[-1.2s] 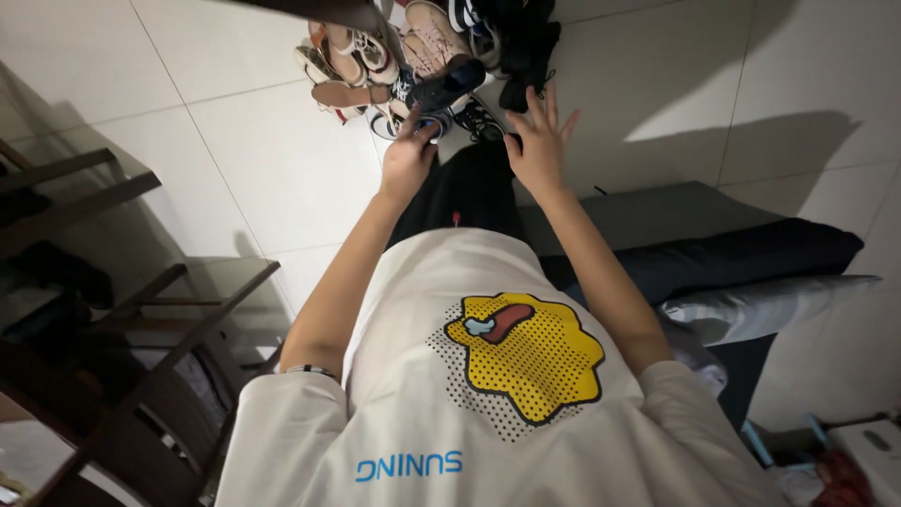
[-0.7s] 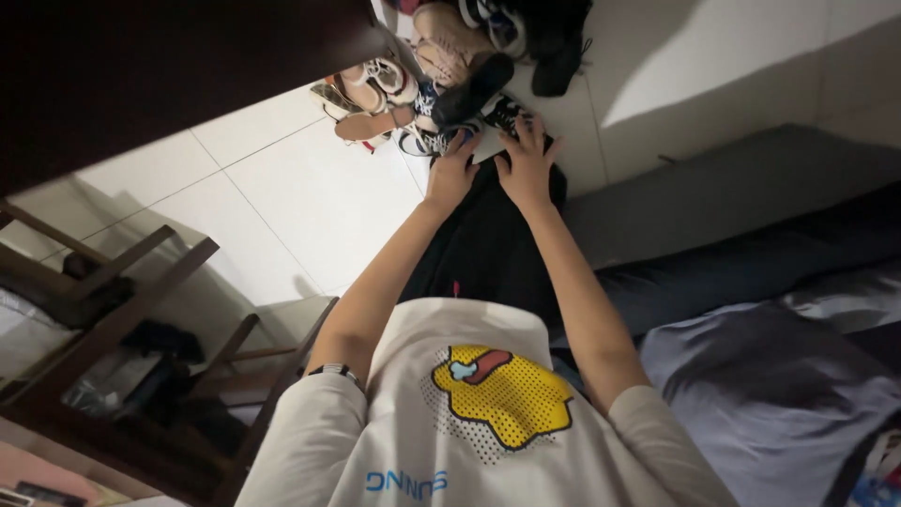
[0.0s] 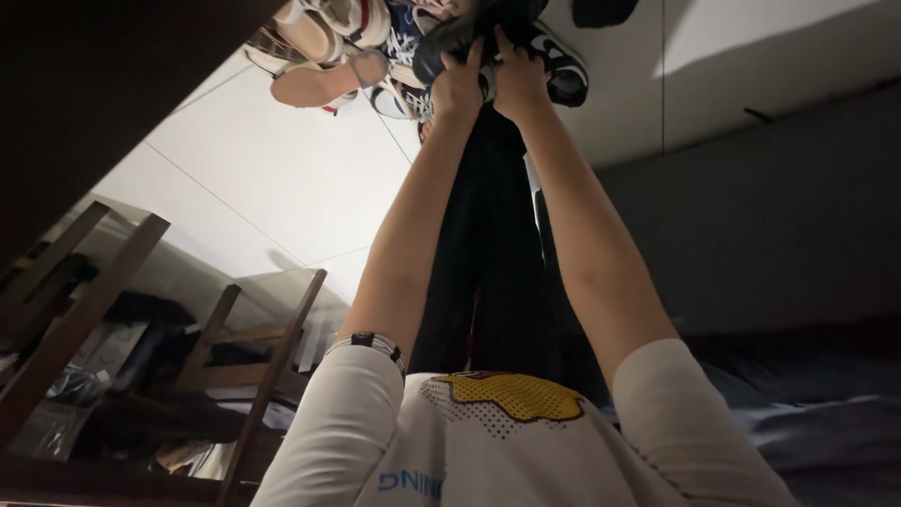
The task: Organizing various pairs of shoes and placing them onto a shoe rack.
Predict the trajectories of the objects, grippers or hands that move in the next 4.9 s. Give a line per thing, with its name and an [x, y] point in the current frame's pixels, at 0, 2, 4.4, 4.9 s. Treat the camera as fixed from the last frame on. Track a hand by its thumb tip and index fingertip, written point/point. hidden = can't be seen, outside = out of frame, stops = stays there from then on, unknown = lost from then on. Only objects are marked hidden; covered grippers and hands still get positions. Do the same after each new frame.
beige square-toe thong sandal: hidden hidden [394, 21] [359, 6]
black flat shoe: [462, 38] [407, 93] hidden hidden
pinkish-beige lace-up sneaker: hidden [453, 48] outside outside
left hand: [466, 81]/[479, 29] [388, 82]/[383, 73] [437, 12]/[434, 0] [415, 43]/[418, 36]
right hand: [503, 89]/[501, 69] [474, 44]/[480, 42] unknown

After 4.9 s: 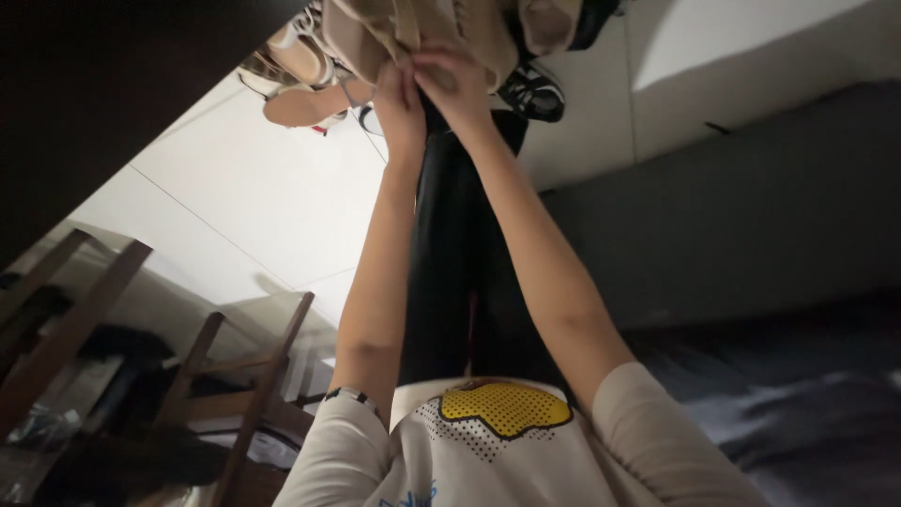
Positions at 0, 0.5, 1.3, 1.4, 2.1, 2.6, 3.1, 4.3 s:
beige square-toe thong sandal: [355, 35] [426, 300] hidden hidden hidden hidden hidden hidden
beige square-toe thong sandal: [420, 28] [560, 237] hidden hidden hidden hidden hidden hidden
left hand: [405, 67]/[407, 61] [491, 378]/[511, 356] outside outside unknown
right hand: [413, 68]/[411, 58] [515, 360]/[513, 357] unknown

